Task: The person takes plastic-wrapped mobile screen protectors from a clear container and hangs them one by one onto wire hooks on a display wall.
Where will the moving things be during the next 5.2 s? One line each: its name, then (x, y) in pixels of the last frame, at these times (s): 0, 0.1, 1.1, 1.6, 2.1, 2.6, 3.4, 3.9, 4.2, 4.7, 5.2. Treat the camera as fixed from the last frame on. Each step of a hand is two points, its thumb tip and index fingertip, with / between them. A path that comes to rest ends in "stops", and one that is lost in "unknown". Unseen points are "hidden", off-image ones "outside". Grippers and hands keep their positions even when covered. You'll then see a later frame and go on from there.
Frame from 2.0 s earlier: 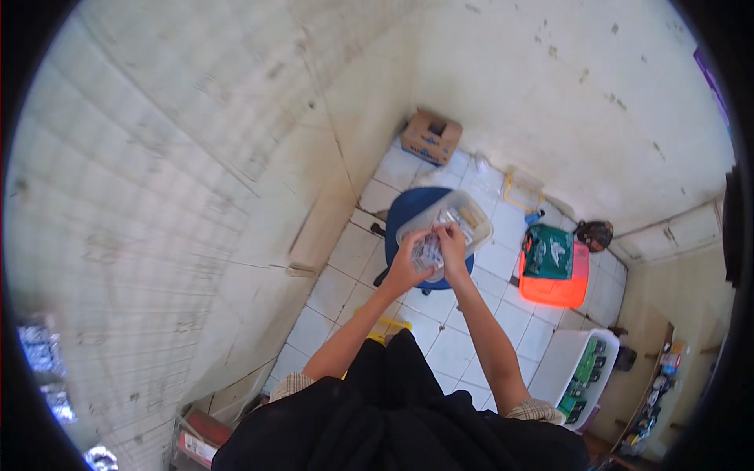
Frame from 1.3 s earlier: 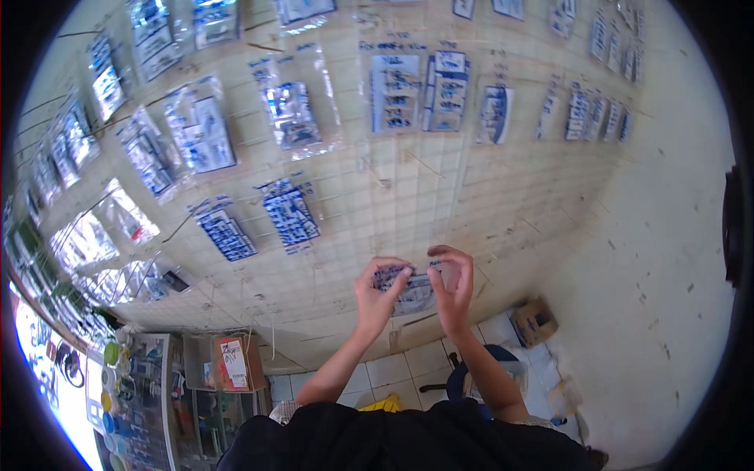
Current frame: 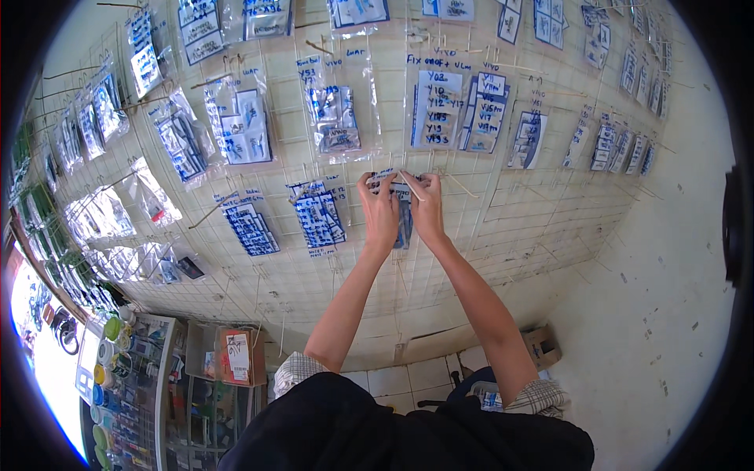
clear packet with bright blue contents: hidden hidden (493, 396) (493, 396) (491, 398) (502, 385) (480, 313) (474, 245) (473, 235) (469, 231) (440, 202)
left hand: (394, 195)/(392, 176) (394, 199)/(392, 178) (461, 410)/(468, 409) (476, 404)/(483, 399) (484, 402)/(487, 393) (496, 389)/(499, 380) (462, 298)/(456, 296) (465, 211)/(459, 212) (468, 198)/(463, 199) (467, 202)/(460, 203) (438, 200)/(434, 178)
right hand: (416, 192)/(406, 173) (415, 194)/(405, 174) (495, 433)/(497, 429) (474, 411)/(481, 408) (484, 404)/(490, 405) (504, 391)/(502, 391) (476, 314)/(497, 295) (486, 207)/(493, 205) (488, 197)/(493, 199) (480, 198)/(486, 199) (447, 173)/(456, 174)

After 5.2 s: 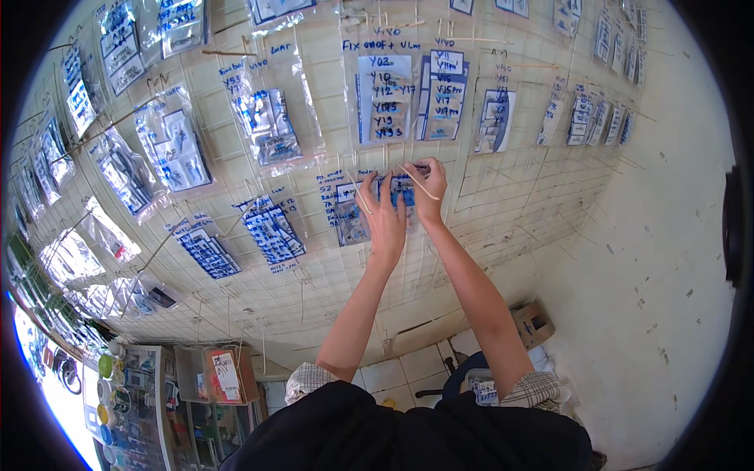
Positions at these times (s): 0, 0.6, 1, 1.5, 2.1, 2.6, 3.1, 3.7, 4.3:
clear packet with white card and blue writing: hidden hidden (503, 380) (490, 386) (486, 381) (516, 322) (522, 261) (523, 233) (522, 228)
left hand: (399, 196)/(391, 174) (461, 309)/(466, 295) (473, 381)/(480, 375) (473, 395)/(478, 390) (491, 377)/(488, 373) (517, 314)/(518, 312) (526, 240)/(523, 237) (524, 193)/(519, 194) (522, 191)/(518, 191)
right hand: (407, 165)/(417, 165) (502, 309)/(505, 304) (524, 392)/(525, 391) (472, 406)/(482, 399) (487, 387)/(489, 384) (528, 312)/(542, 297) (540, 234)/(539, 232) (537, 192)/(536, 191) (537, 191)/(534, 190)

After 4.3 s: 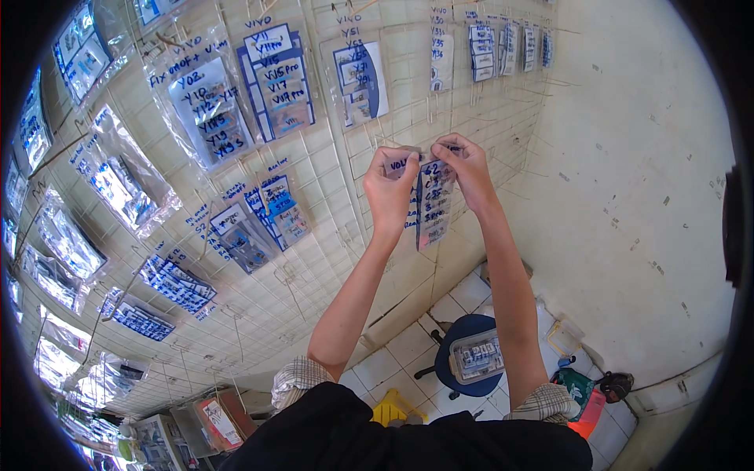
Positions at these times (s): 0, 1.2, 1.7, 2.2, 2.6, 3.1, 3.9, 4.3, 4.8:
clear packet with white card and blue writing: (430, 198) (376, 169) (376, 169) (376, 169) (376, 169) (376, 169) hidden hidden hidden
yellow plastic stool: (396, 410) (396, 410) (396, 410) (396, 410) (396, 410) (396, 410) (396, 410) (393, 419) (417, 427)
left hand: (415, 154)/(410, 156) (376, 186)/(369, 157) (422, 395)/(426, 387) (353, 423)/(354, 420) (369, 385)/(370, 381) (369, 436)/(368, 433) (376, 449)/(371, 450) (374, 439)/(368, 439) (395, 452)/(390, 450)
right hand: (435, 147)/(434, 147) (399, 157)/(412, 144) (427, 415)/(428, 412) (451, 465)/(453, 466) (430, 401)/(430, 399) (440, 417)/(439, 415) (411, 411)/(414, 407) (405, 410)/(410, 406) (440, 422)/(445, 416)

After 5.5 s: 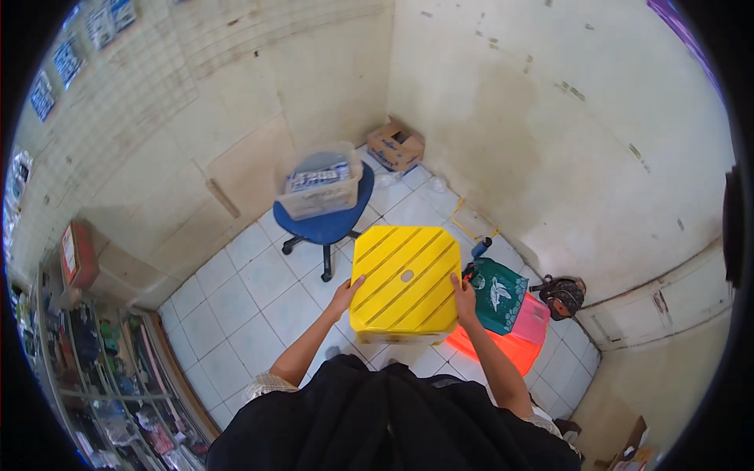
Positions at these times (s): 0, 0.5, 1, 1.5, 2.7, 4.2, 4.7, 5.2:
yellow plastic stool: (406, 277) (427, 214) (417, 174) (405, 181) (395, 182) stops
left hand: (363, 277)/(362, 282) (391, 216)/(389, 222) (397, 185)/(385, 188) (396, 191)/(378, 196) (415, 284)/(405, 292) (394, 176)/(387, 185) (372, 174)/(367, 181) (337, 190)/(326, 203)
right hand: (452, 276)/(457, 281) (466, 210)/(470, 218) (446, 161)/(450, 170) (424, 165)/(428, 172) (476, 214)/(478, 216) (370, 86)/(367, 92) (334, 132)/(332, 137) (302, 194)/(288, 197)

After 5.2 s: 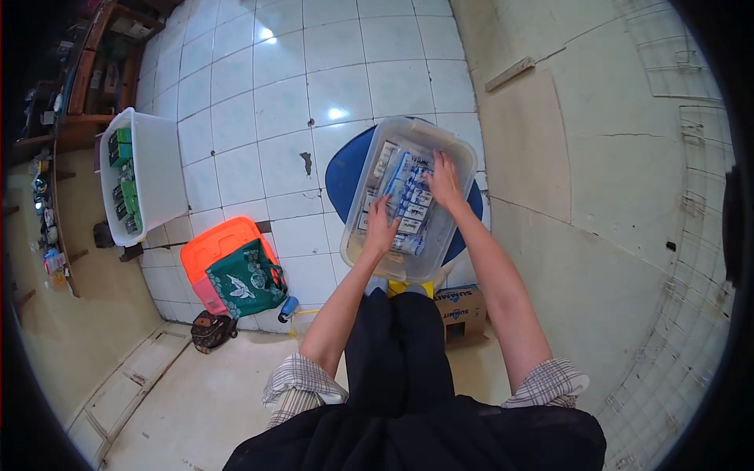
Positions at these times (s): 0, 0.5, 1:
clear packet with blue-edged labels: (412, 200) (410, 194) (523, 336)
left hand: (396, 218)/(387, 194) (407, 229)/(408, 207) (447, 347)/(464, 316)
right hand: (429, 172)/(435, 151) (433, 185)/(435, 159) (620, 262)/(616, 215)

